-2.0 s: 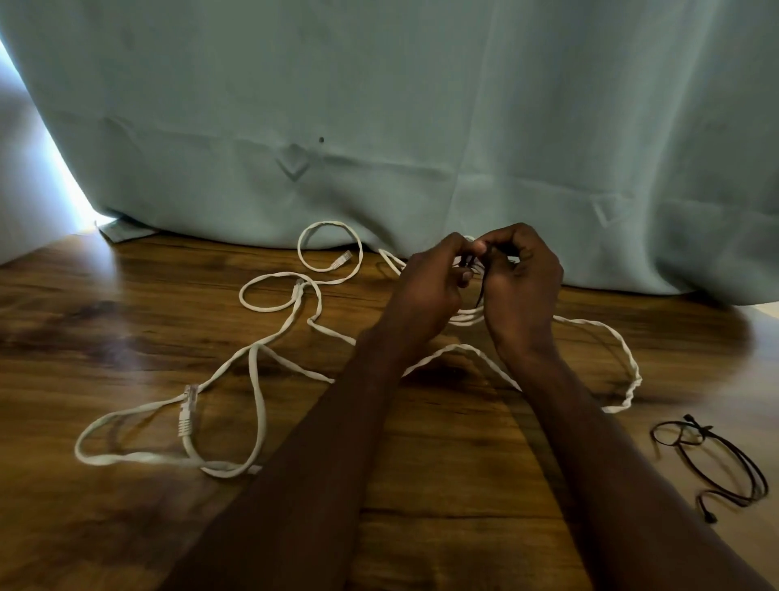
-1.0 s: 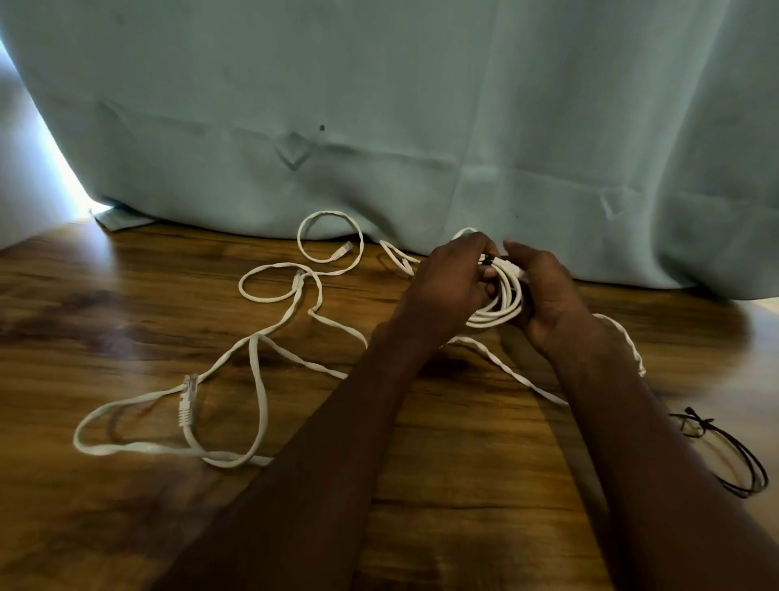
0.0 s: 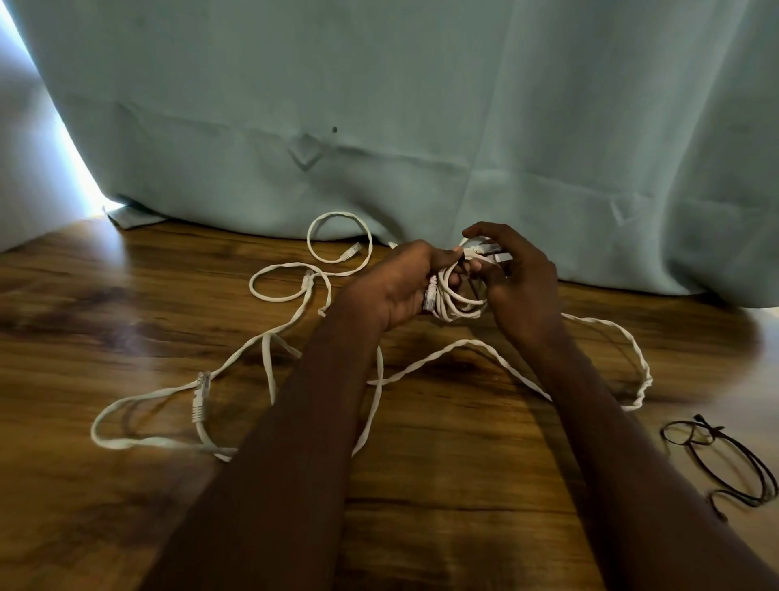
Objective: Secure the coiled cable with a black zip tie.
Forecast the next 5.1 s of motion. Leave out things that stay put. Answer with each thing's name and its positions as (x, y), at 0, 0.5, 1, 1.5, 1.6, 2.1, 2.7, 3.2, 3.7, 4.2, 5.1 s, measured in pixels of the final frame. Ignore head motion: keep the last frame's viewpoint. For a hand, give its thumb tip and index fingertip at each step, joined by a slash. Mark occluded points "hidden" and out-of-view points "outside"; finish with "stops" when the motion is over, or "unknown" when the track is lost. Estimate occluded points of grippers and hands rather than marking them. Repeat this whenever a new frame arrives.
coiled white cable: (460, 286) (445, 292) (463, 297) (469, 303) (469, 308) (502, 309) (502, 304) (468, 285) (454, 291) (451, 293) (460, 291)
black zip tie: (464, 258) (463, 259) (463, 259) (467, 262) (467, 262) (505, 274) (505, 272) (461, 252) (456, 266) (456, 268) (469, 258)
left hand: (456, 256)/(470, 268) (443, 276)/(460, 273) (450, 254)/(460, 280) (461, 276)/(471, 282) (473, 287)/(475, 285) (494, 268)/(497, 276) (486, 284)/(500, 264) (454, 264)/(458, 249) (453, 264)/(461, 263) (454, 268)/(457, 262) (468, 270)/(461, 256)
right hand: (476, 265)/(468, 236) (455, 287)/(440, 273) (473, 251)/(466, 247) (465, 261)/(462, 249) (467, 259)/(467, 248) (503, 256)/(507, 251) (500, 267)/(502, 271) (470, 250)/(471, 266) (464, 273)/(461, 262) (460, 262)/(463, 258) (478, 257)/(485, 246)

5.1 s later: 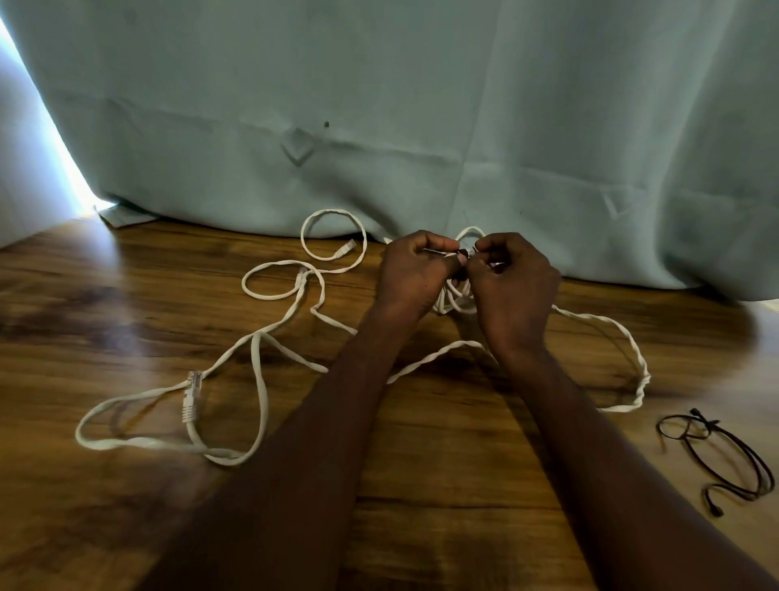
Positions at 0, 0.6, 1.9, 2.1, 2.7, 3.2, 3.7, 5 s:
right hand: (473, 252)/(480, 241) (475, 253)/(474, 250) (487, 257)/(483, 252) (486, 258)/(483, 251) (491, 254)/(487, 244) (479, 260)/(473, 255) (478, 257)/(475, 255) (481, 257)/(483, 257)

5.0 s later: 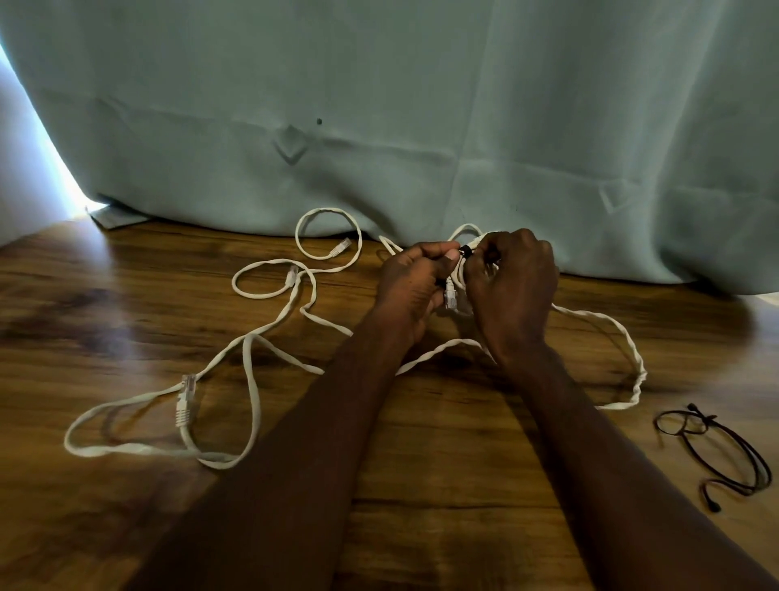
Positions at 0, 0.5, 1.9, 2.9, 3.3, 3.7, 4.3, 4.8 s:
coiled white cable: (458, 284) (450, 283) (459, 289) (466, 297) (466, 298) (468, 294) (471, 272) (466, 259)
black zip tie: (466, 251) (454, 253) (459, 256) (460, 265) (460, 264) (460, 261) (467, 246) (478, 236)
left hand: (454, 262)/(459, 251) (443, 261)/(447, 254) (445, 264)/(453, 258) (440, 269)/(454, 265) (440, 267)/(454, 264) (443, 263)/(455, 259) (458, 286)/(472, 260) (452, 262)/(448, 257)
right hand: (477, 254)/(478, 254) (470, 254)/(473, 248) (477, 252)/(479, 235) (467, 265)/(463, 259) (469, 270)/(463, 258) (470, 263)/(467, 249) (486, 252)/(479, 244) (463, 277)/(468, 271)

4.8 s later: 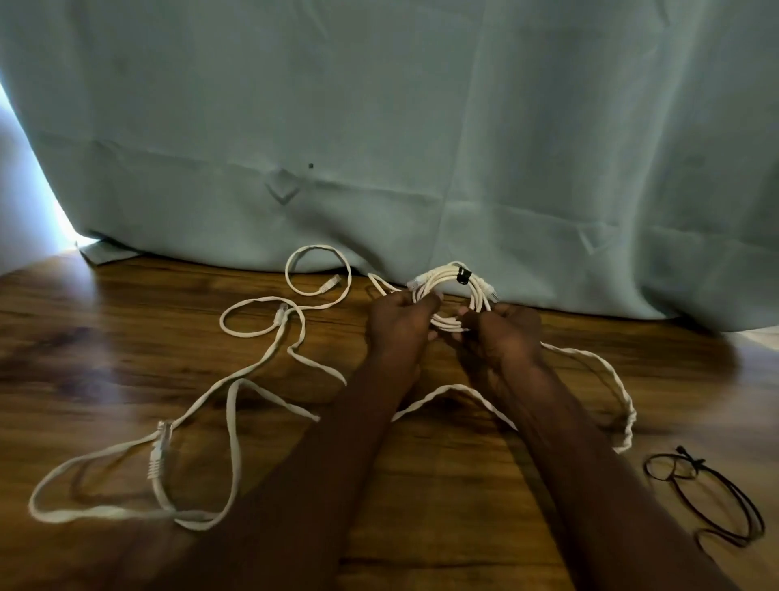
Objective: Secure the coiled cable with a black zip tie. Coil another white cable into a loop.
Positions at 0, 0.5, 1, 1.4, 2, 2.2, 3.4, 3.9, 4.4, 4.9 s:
coiled white cable: (453, 297) (452, 292) (442, 287) (445, 284) (421, 282) (425, 284) (502, 397) (473, 483) (478, 477) (568, 480)
black zip tie: (464, 275) (459, 267) (449, 261) (442, 256) (424, 257) (431, 259) (466, 397) (449, 485) hidden hidden
left hand: (439, 301)/(435, 296) (426, 289)/(425, 302) (429, 299)/(427, 287) (435, 298)/(438, 296) (406, 294)/(408, 287) (411, 293)/(402, 287) (490, 380)/(488, 386) (466, 453)/(484, 459) (473, 444)/(489, 445) (550, 430)/(559, 429)
right hand: (451, 315)/(455, 310) (457, 307)/(459, 306) (475, 292)/(454, 289) (470, 294)/(460, 290) (456, 299)/(449, 288) (441, 296)/(444, 292) (497, 489)/(517, 442) (527, 495)/(519, 496) (490, 497)/(523, 487) (629, 464)/(631, 475)

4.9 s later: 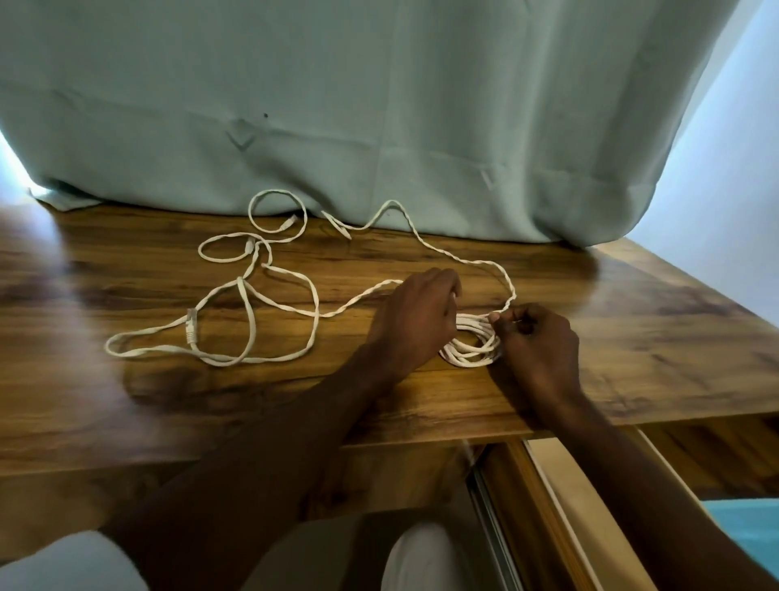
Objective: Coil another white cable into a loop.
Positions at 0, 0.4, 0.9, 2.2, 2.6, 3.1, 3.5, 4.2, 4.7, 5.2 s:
white ethernet cable: (251, 268) (251, 268) (241, 260) (212, 210) (246, 223) (273, 182) (264, 176) (297, 260) (261, 196) (243, 212)
left hand: (452, 298)/(457, 298) (271, 294)/(260, 258) (272, 264)/(250, 244) (182, 203)/(185, 183) (216, 207)/(231, 224) (217, 181)/(230, 195) (226, 159)/(217, 191) (233, 175)/(259, 182) (229, 184)/(243, 222) (251, 201)/(241, 228)
right hand: (495, 311)/(497, 318) (362, 268)/(355, 264) (255, 261)/(257, 256) (253, 232)/(245, 201) (287, 212)/(286, 194) (306, 222)/(296, 202) (286, 214)/(284, 221) (232, 250)/(234, 252) (298, 195)/(287, 184) (268, 213)/(260, 212)

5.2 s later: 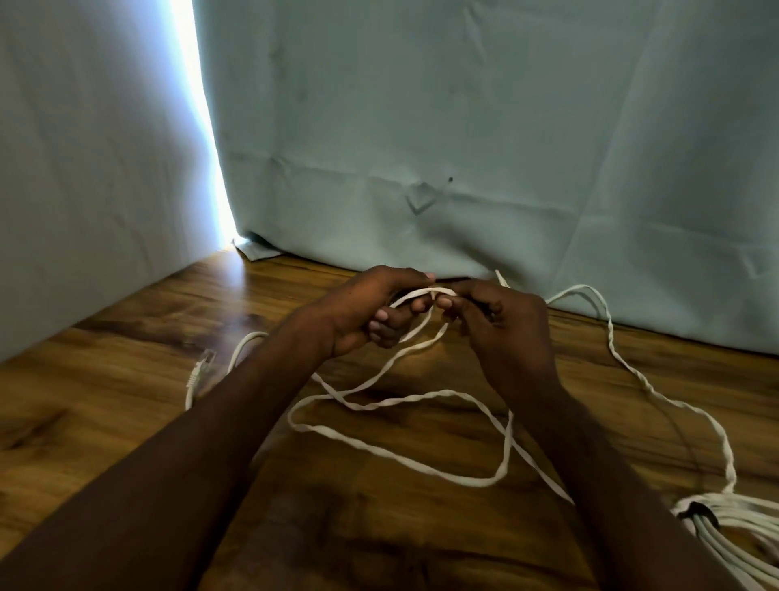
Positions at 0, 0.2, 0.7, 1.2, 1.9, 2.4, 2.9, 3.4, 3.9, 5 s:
white ethernet cable: (426, 294) (423, 305) (420, 291) (421, 308) (437, 287) (444, 290) (464, 309) (396, 269) (432, 292) (378, 266)
left hand: (431, 277)/(417, 310) (433, 288)/(433, 329) (413, 252)/(437, 278) (433, 271)/(442, 307) (430, 246)/(468, 263) (436, 256)/(440, 269) (459, 291)/(465, 316) (392, 217)/(425, 215) (417, 278)/(430, 306) (372, 227)/(385, 232)
right hand: (450, 294)/(440, 291) (455, 293)/(449, 322) (457, 285)/(454, 280) (454, 284)/(442, 317) (471, 277)/(449, 311) (490, 272)/(474, 299) (533, 266)/(508, 290) (380, 346)/(386, 349) (450, 290)/(445, 262) (462, 285)/(439, 299)

